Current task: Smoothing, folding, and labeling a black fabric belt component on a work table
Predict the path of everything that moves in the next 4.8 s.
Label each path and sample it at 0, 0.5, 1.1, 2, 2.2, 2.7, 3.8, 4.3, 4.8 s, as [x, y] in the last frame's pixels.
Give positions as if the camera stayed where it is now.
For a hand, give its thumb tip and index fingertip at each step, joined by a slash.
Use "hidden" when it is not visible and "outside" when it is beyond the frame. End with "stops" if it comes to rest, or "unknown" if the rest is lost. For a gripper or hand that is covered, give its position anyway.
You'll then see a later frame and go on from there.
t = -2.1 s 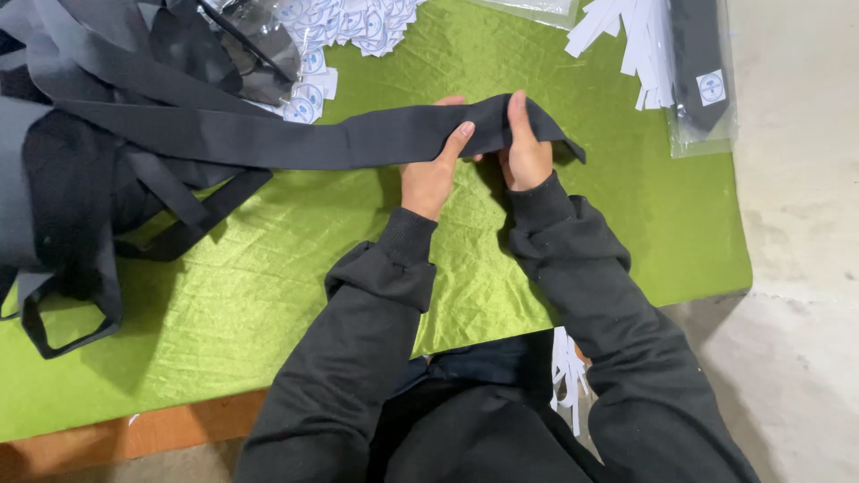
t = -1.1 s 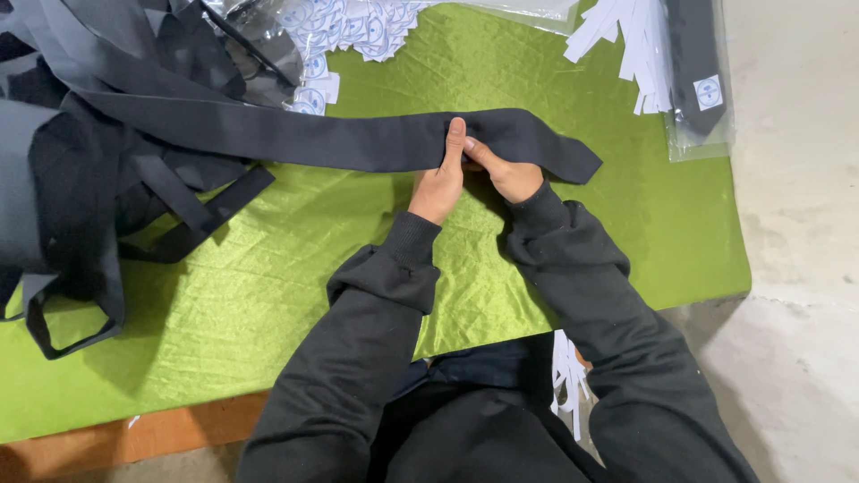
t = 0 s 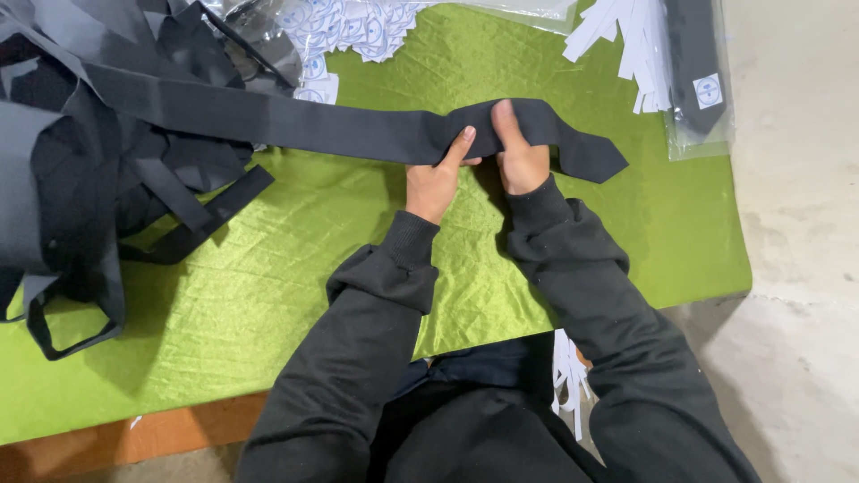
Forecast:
black fabric necktie: [346, 131] [349, 143] [350, 135] [356, 130] [356, 130] [358, 125] [360, 123] [359, 125] [366, 127]
left hand: [472, 132]/[465, 121] [460, 121]/[460, 120] [460, 120]/[449, 103] [470, 135]/[428, 112] [474, 136]/[431, 111] [461, 127]/[425, 108] [459, 131]/[431, 107] [450, 127]/[423, 106] [460, 130]/[418, 105]
right hand: [499, 103]/[489, 105] [520, 97]/[475, 117] [463, 129]/[473, 123] [472, 121]/[480, 117] [512, 97]/[483, 128] [493, 106]/[480, 133] [464, 134]/[471, 130] [480, 116]/[469, 137] [467, 127]/[479, 110]

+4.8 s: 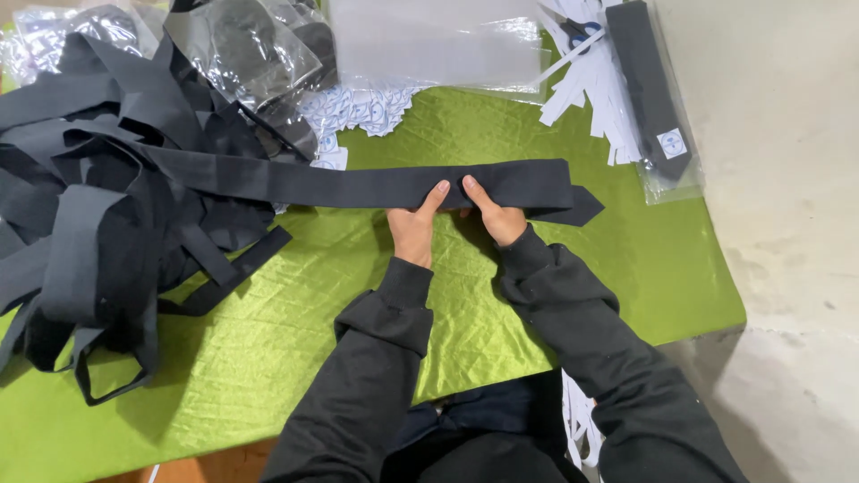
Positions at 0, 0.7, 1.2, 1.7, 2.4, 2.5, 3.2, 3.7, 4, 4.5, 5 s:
black fabric necktie: [368, 189] [373, 189] [377, 193] [385, 198] [388, 200] [388, 199] [389, 193] [394, 195] [399, 201] [399, 195] [423, 187]
left hand: [449, 187]/[413, 168] [448, 187]/[426, 171] [447, 183]/[429, 164] [456, 189]/[439, 165] [445, 185]/[428, 164] [441, 182]/[423, 163] [425, 178]/[422, 167] [450, 187]/[448, 176] [458, 190]/[456, 177] [443, 179]/[444, 178] [415, 163]/[407, 165]
right hand: [456, 184]/[466, 169] [458, 181]/[461, 174] [494, 158]/[464, 185] [483, 159]/[483, 160] [451, 185]/[462, 181] [469, 167]/[468, 176] [475, 166]/[481, 162] [484, 151]/[485, 155] [475, 160]/[470, 163] [470, 170]/[474, 161] [486, 161]/[474, 163]

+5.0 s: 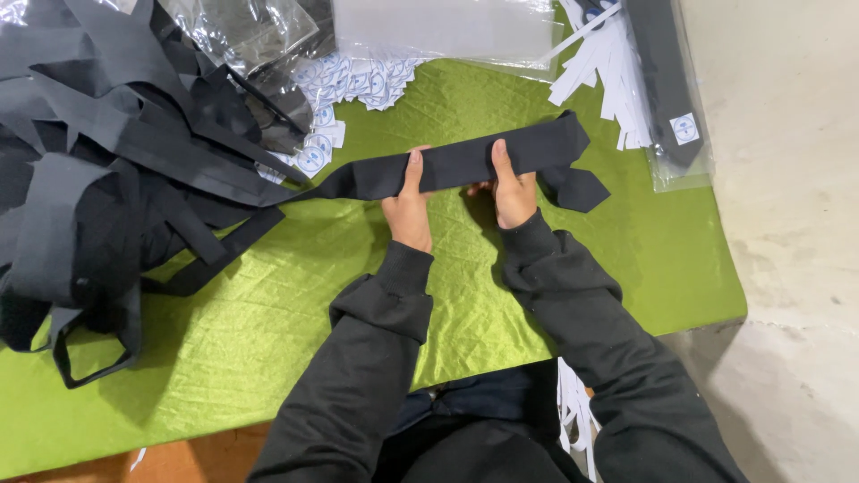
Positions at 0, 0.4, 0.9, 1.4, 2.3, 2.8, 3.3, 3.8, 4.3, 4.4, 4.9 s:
left hand: [424, 142]/[414, 145] [443, 155]/[434, 158] [461, 158]/[452, 159] [449, 149]/[431, 154] [438, 158]/[437, 159] [461, 159]/[473, 161] [450, 162]/[449, 150] [466, 169]/[460, 158] [463, 163]/[463, 159] [456, 162]/[457, 161] [440, 159]/[443, 157]
right hand: [497, 143]/[484, 146] [440, 160]/[445, 158] [481, 147]/[465, 145] [489, 134]/[491, 146] [443, 186]/[455, 162] [474, 137]/[473, 151] [450, 178]/[453, 153] [465, 160]/[457, 155] [476, 153]/[462, 152] [451, 181]/[452, 161] [440, 173]/[441, 157]

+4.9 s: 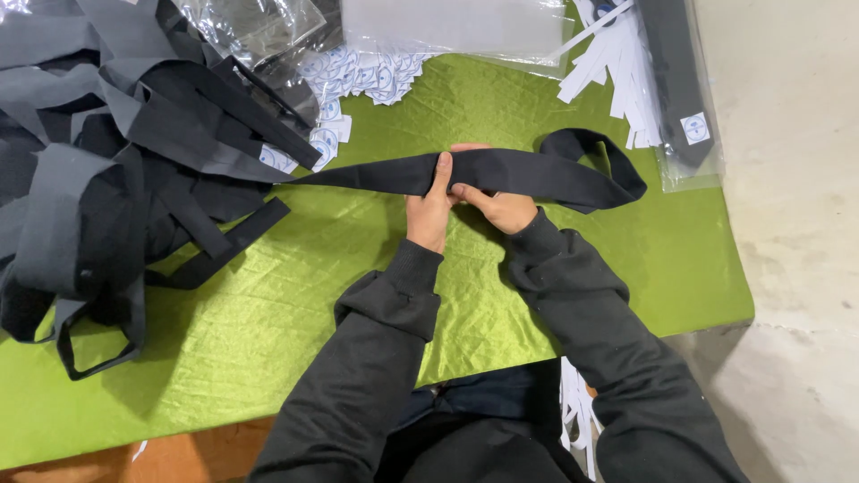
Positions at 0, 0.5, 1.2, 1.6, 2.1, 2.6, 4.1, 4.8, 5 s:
black fabric necktie: [427, 174] [436, 177] [435, 176] [435, 176] [441, 177] [435, 176] [475, 171] [465, 177] [476, 174]
left hand: [447, 157]/[448, 155] [472, 161]/[474, 157] [466, 164]/[467, 164] [471, 145]/[482, 145] [472, 162]/[475, 165] [454, 159]/[467, 162] [460, 165]/[449, 145] [452, 163]/[454, 156] [457, 165]/[457, 157]
right hand: [446, 171]/[447, 155] [495, 142]/[474, 148] [483, 152]/[475, 147] [469, 158]/[470, 149] [487, 141]/[495, 151] [455, 172]/[454, 152] [506, 139]/[469, 142] [458, 157]/[458, 160] [488, 141]/[486, 153]

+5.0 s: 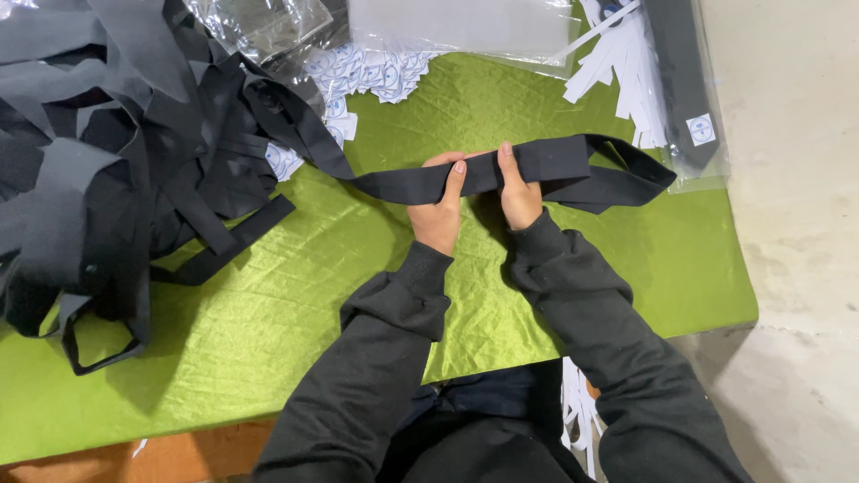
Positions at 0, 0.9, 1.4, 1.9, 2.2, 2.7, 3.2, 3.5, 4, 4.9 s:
black fabric necktie: [481, 173] [477, 172] [467, 176] [470, 172] [496, 168] [484, 172] [478, 173] [497, 167] [497, 169] [497, 176]
left hand: [461, 164]/[461, 156] [453, 160]/[458, 152] [459, 161]/[463, 151] [461, 167]/[457, 163] [466, 165]/[465, 160] [448, 165]/[459, 160] [456, 166]/[465, 153] [449, 165]/[459, 154] stops
right hand: [493, 140]/[490, 153] [492, 139]/[498, 152] [465, 157]/[460, 154] [462, 160]/[466, 154] [460, 162]/[462, 160] [506, 140]/[482, 151] [470, 138]/[469, 166] [459, 153]/[471, 166] [450, 154]/[444, 175] [439, 159]/[451, 172]

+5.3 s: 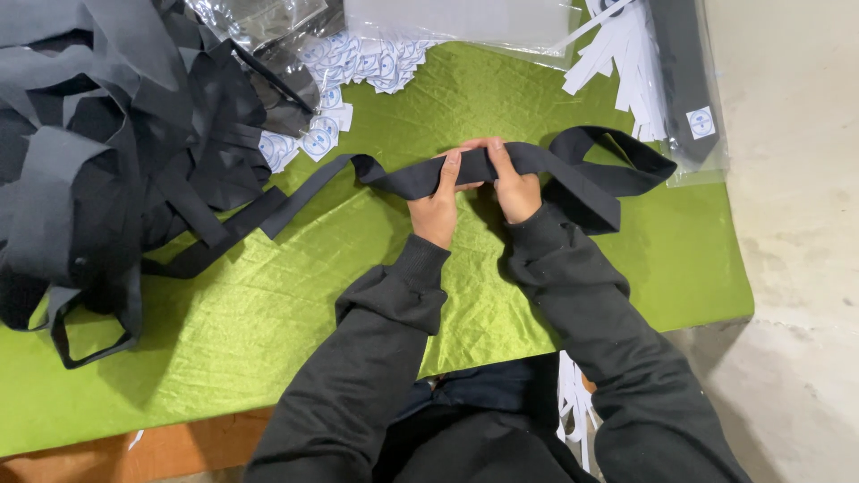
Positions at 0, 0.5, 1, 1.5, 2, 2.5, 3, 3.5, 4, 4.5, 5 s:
black fabric necktie: [481, 165] [496, 175] [485, 165] [511, 157] [512, 160] [514, 161] [516, 161] [518, 154] [532, 154] [527, 160] [532, 154]
left hand: [454, 155]/[468, 149] [446, 155]/[453, 151] [438, 151]/[465, 150] [447, 151]/[471, 148] [448, 151]/[475, 159] [448, 151]/[471, 157] [446, 148]/[471, 159] [433, 148]/[464, 154] [456, 153]/[462, 148] stops
right hand: [495, 138]/[472, 144] [447, 170]/[455, 163] [500, 133]/[470, 142] [488, 140]/[473, 140] [494, 135]/[479, 135] [485, 140]/[472, 139] [482, 144]/[466, 141] [483, 143]/[474, 137] [503, 127]/[478, 148] [461, 152]/[457, 150] [478, 142]/[470, 143]

